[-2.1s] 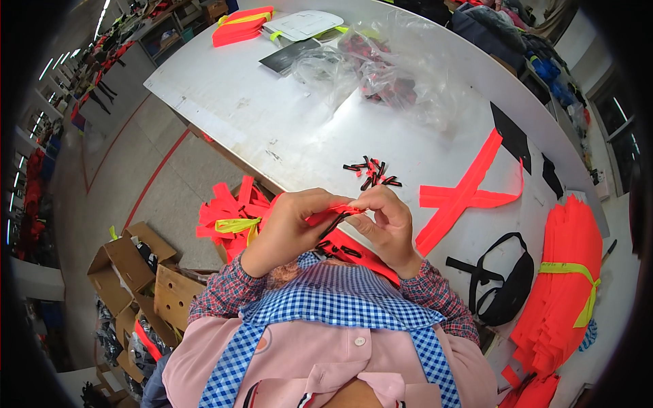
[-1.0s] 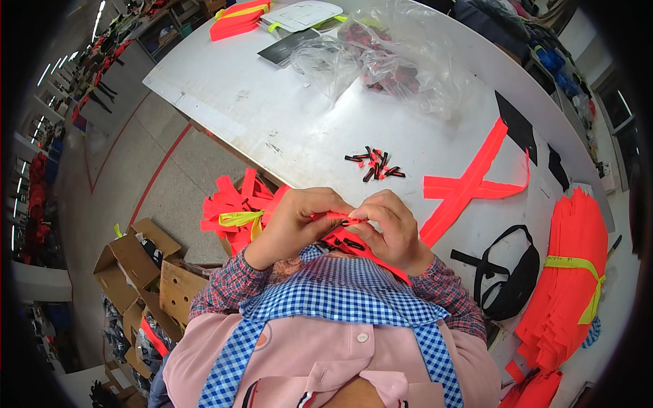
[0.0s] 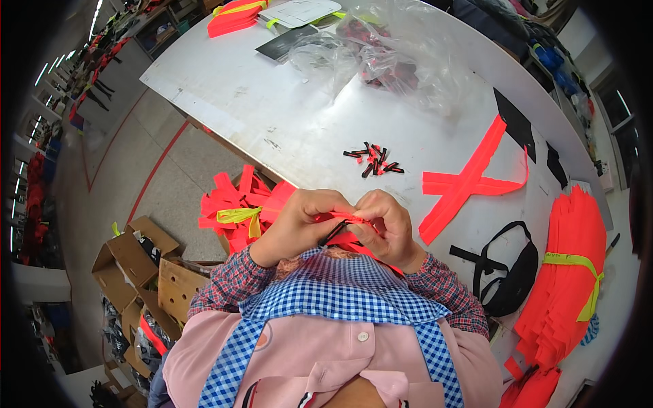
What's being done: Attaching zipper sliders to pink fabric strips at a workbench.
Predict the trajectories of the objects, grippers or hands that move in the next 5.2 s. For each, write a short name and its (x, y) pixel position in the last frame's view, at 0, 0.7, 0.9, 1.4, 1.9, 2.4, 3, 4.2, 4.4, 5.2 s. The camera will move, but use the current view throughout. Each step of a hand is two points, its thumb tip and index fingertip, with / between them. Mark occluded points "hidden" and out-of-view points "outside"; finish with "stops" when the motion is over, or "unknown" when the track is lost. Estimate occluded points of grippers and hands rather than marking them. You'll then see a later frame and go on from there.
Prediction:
pink zipper strip: (345, 217) (340, 221) (339, 221) (341, 220) (340, 221) (341, 219) (342, 221) (399, 185) (381, 187) (374, 261)
zipper slider with black pull: (337, 230) (341, 230) (339, 232) (338, 230) (339, 230) (340, 230) (331, 233) (313, 222) (290, 208) (347, 236)
left hand: (344, 224)/(356, 218) (340, 227)/(354, 217) (341, 226)/(353, 216) (343, 225)/(354, 215) (341, 227)/(355, 215) (344, 226)/(353, 217) (339, 226)/(349, 220) (331, 244)/(318, 238) (301, 228)/(293, 222) (334, 247)/(331, 233)
right hand: (348, 229)/(357, 217) (349, 231)/(358, 216) (350, 230)/(356, 217) (349, 230)/(355, 217) (349, 229)/(356, 216) (350, 228)/(357, 215) (342, 232)/(351, 218) (522, 120)/(503, 117) (499, 129)/(495, 129) (419, 293)/(433, 286)

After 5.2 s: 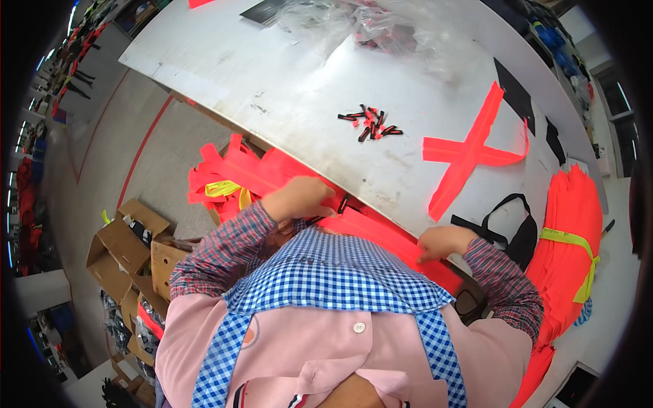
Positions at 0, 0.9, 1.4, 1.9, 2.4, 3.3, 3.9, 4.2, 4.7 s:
pink zipper strip: (468, 154) (396, 163) (221, 182) (333, 172) (339, 189) (331, 169) (344, 179) stops
zipper slider with black pull: hidden hidden hidden (392, 128) (392, 128) (393, 133) (375, 172) (388, 182) (364, 169)
left hand: (330, 216)/(326, 202) (403, 177)/(412, 151) (40, 151)/(33, 128) (338, 171)/(345, 154) (337, 182)/(345, 162) (323, 167)/(329, 151) (345, 180)/(354, 161) (351, 187)/(363, 167) (343, 181)/(350, 165)
right hand: (420, 263)/(433, 255) (412, 166)/(410, 172) (404, 153)/(404, 137) (354, 163)/(353, 160) (348, 172)/(344, 184) (392, 133)/(394, 131) (373, 180)/(378, 165) (372, 186)/(378, 171) (365, 181)/(365, 163)

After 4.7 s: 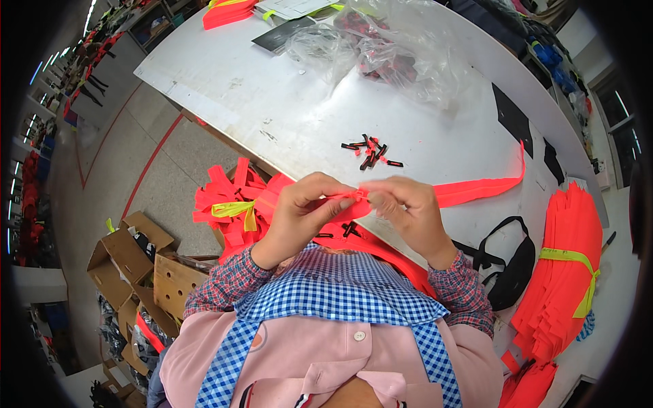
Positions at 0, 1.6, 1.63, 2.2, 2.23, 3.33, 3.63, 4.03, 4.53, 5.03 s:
pink zipper strip: (349, 206) (324, 212) (324, 211) (334, 205) (334, 206) (344, 214) (343, 211) (350, 210) (356, 208) (371, 207)
zipper slider with black pull: (363, 195) (339, 217) (339, 217) (322, 205) (321, 206) (332, 210) (334, 209) (337, 205) (336, 203) (263, 218)
left hand: (345, 206)/(352, 192) (335, 202)/(347, 182) (334, 202)/(346, 180) (324, 215)/(339, 199) (322, 216)/(339, 201) (343, 222)/(352, 213) (339, 221)/(353, 211) (347, 214)/(357, 208) (351, 215)/(361, 205) (370, 208)/(372, 203)
right hand: (364, 206)/(365, 190) (349, 201)/(347, 202) (348, 202)/(345, 202) (337, 217)/(344, 199) (336, 219)/(343, 200) (346, 224)/(354, 211) (350, 222)/(358, 210) (348, 217)/(358, 207) (352, 213)/(359, 204) (345, 214)/(347, 187)

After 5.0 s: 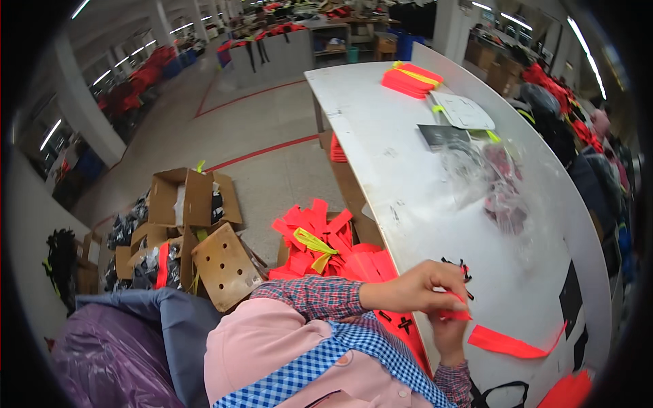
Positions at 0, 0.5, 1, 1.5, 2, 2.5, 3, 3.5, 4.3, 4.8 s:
pink zipper strip: (452, 311) (386, 190) (384, 275) (415, 291) (428, 285) (419, 292) (422, 298) (430, 286) (443, 289) (433, 288)
zipper slider with black pull: (407, 279) (350, 235) hidden hidden hidden hidden hidden hidden hidden hidden
zipper slider with black pull: (468, 289) (468, 289) (468, 289) (468, 289) (468, 289) (468, 289) (468, 289) (467, 280) (450, 301) (445, 296)
left hand: (459, 310)/(462, 307) (322, 117)/(329, 93) (395, 256)/(367, 238) (399, 300)/(402, 289) (437, 288)/(448, 267) (421, 291)/(435, 281) (420, 300)/(436, 293) (423, 283)/(435, 275) (441, 296)/(453, 288) (446, 282)/(457, 269)
right hand: (426, 307)/(439, 288) (370, 291)/(368, 281) (391, 283)/(393, 271) (426, 297)/(435, 292) (442, 280)/(443, 283) (430, 290)/(423, 292) (438, 285)/(429, 289) (461, 283)/(464, 282) (462, 292)/(458, 287) (453, 296)/(450, 292)

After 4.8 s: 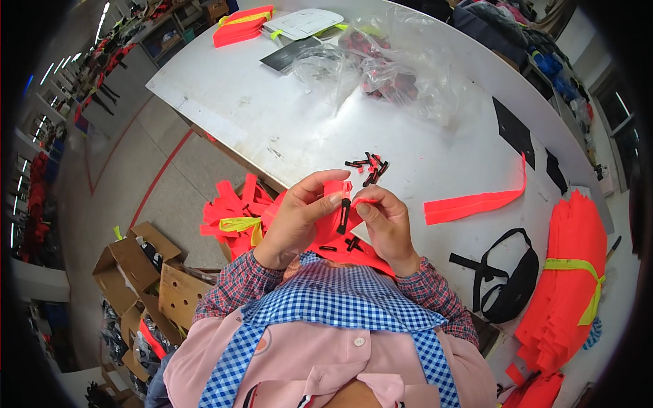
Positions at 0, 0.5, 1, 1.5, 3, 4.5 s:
pink zipper strip: (333, 209) (336, 219) (335, 222) (333, 224) (330, 227) (334, 222)
zipper slider with black pull: (345, 211) (347, 221) (337, 228) (341, 229) (338, 227) (342, 232)
left hand: (340, 196)/(346, 174) (342, 205)/(356, 189) (339, 215)/(354, 203) (340, 214)/(354, 200) (335, 230)/(343, 224) (344, 223)/(344, 215)
right hand: (361, 204)/(357, 200) (362, 207)/(358, 211) (359, 213)/(357, 215) (358, 213)/(353, 213) (340, 235)/(347, 224) (350, 215)/(350, 215)

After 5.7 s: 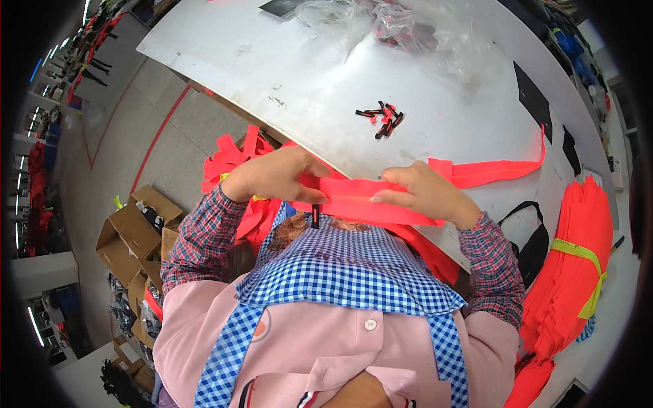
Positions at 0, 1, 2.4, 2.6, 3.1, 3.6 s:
pink zipper strip: (357, 200) (369, 214) stops
pink zipper strip: (496, 171) (504, 185) (327, 174) (329, 178) (341, 173) (338, 170)
left hand: (323, 196)/(310, 186) (324, 192)/(337, 174) (330, 152)/(337, 147) (336, 151)/(344, 139) (339, 160)/(346, 139) (329, 169)/(345, 153)
right hand: (378, 197)/(399, 189) (460, 200)/(460, 193) (343, 152)/(348, 140) (344, 162)/(344, 147) (356, 155)/(351, 154) (362, 148)/(353, 157)

